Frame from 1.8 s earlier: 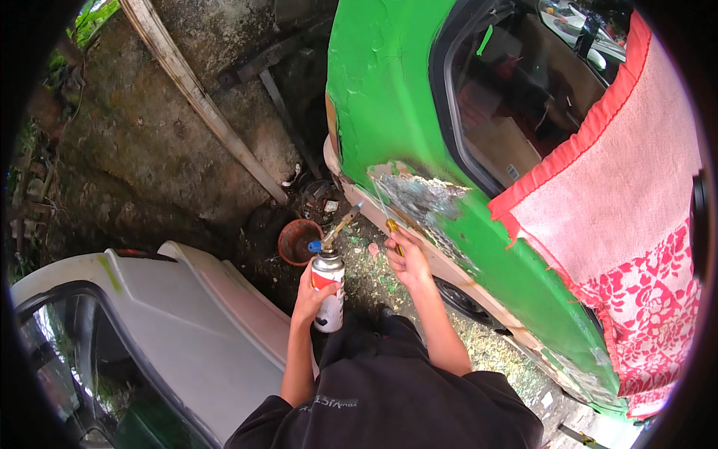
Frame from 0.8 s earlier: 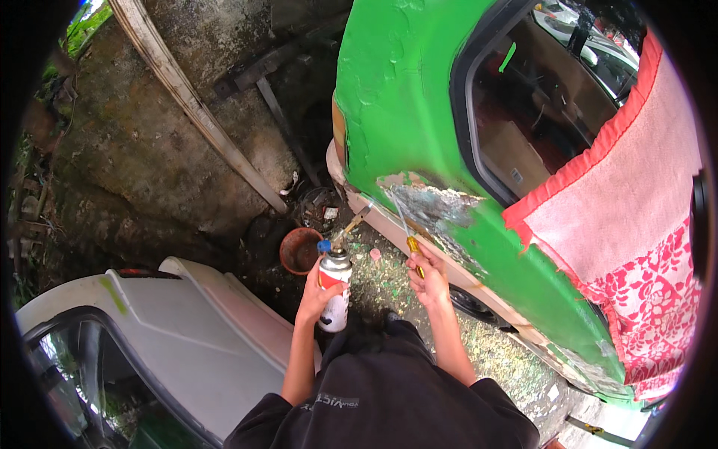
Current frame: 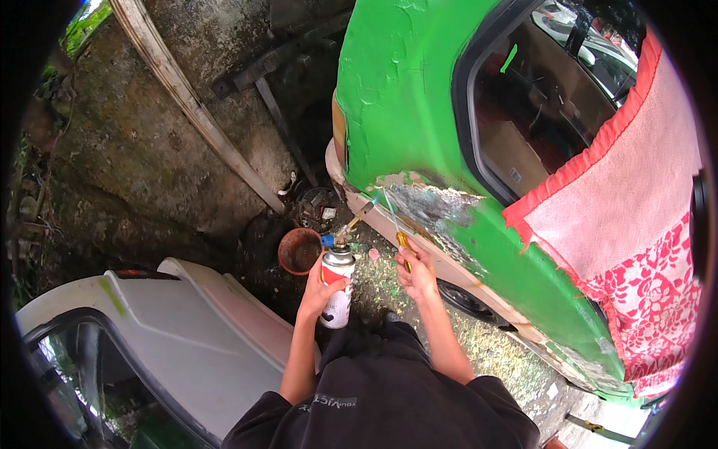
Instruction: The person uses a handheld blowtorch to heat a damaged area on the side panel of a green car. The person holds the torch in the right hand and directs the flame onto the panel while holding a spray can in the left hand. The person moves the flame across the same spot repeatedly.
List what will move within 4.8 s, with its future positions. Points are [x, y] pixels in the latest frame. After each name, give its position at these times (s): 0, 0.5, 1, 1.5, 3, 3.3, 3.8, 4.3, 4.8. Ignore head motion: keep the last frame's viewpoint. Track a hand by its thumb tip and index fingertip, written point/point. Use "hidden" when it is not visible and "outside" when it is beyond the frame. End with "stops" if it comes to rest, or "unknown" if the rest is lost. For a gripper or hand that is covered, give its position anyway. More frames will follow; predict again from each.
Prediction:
white and red gas canister with blowtorch head: [337, 277] [337, 275] [335, 272] [322, 282] [330, 285] [332, 280] [344, 276] [334, 279] [315, 288]
yellow-handled screwdriver: [399, 233] [406, 237] [401, 234] [387, 225] [400, 235] [400, 236] [405, 242] [408, 244] [426, 256]
left hand: [348, 283]/[341, 260] [348, 277]/[340, 254] [347, 276]/[339, 255] [333, 283]/[324, 267] [342, 289]/[333, 262] [343, 285]/[335, 261] [353, 276]/[348, 256] [344, 279]/[336, 259] [327, 289]/[319, 272]
right hand: [401, 249]/[398, 236] [410, 252]/[407, 240] [404, 255]/[402, 242] [392, 240]/[390, 228] [408, 250]/[400, 246] [409, 251]/[400, 249] [409, 252]/[400, 251] [409, 252]/[400, 250] [431, 269]/[421, 268]

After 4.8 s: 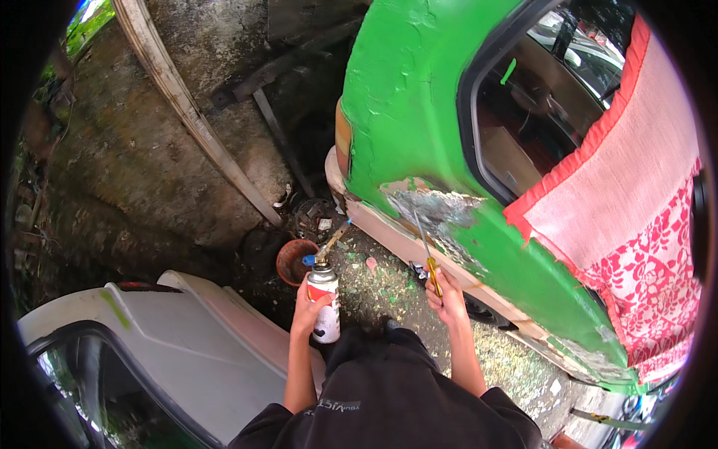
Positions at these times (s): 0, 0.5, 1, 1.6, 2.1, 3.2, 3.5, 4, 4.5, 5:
white and red gas canister with blowtorch head: [323, 294] [344, 301] [389, 302] [374, 299] [370, 297] [358, 301] [359, 299] [367, 295] [365, 292] [335, 308]
yellow-handled screwdriver: [430, 258] [428, 253] [450, 249] [441, 249] [444, 254] [449, 257] [444, 254] [440, 252] [430, 242] [444, 253]
left hand: [336, 295]/[326, 278] [357, 303]/[344, 280] [403, 307]/[386, 280] [388, 303]/[373, 273] [385, 303]/[371, 271] [372, 305]/[359, 276] [374, 303]/[360, 276] [381, 302]/[368, 271] [378, 303]/[366, 270] [351, 308]/[334, 288]
right hand: [436, 270]/[425, 269] [433, 272]/[427, 262] [456, 269]/[458, 251] [446, 265]/[449, 252] [446, 270]/[450, 257] [450, 270]/[453, 255] [443, 268]/[435, 263] [443, 271]/[434, 268] [435, 260]/[427, 257] [446, 270]/[439, 266]

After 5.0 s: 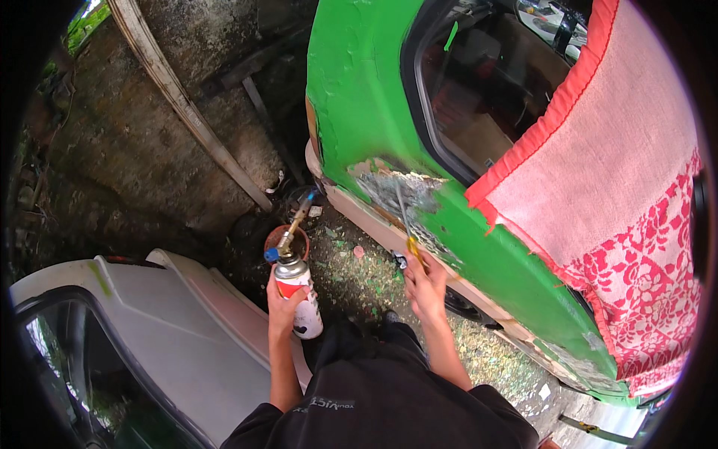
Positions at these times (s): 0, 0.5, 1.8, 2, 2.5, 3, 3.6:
white and red gas canister with blowtorch head: [295, 286] [293, 294] [332, 266] [334, 264] [311, 277] [309, 283] [330, 273]
left hand: [309, 287]/[296, 266] [306, 292]/[290, 273] [345, 271]/[339, 245] [345, 270]/[340, 243] [323, 282]/[313, 254] [323, 287]/[312, 262] [340, 279]/[332, 250]
right hand: [410, 255]/[404, 251] [410, 255]/[403, 251] [404, 257]/[399, 248] [401, 253]/[396, 244] [405, 256]/[401, 248] [405, 257]/[402, 248] [403, 250]/[402, 237]

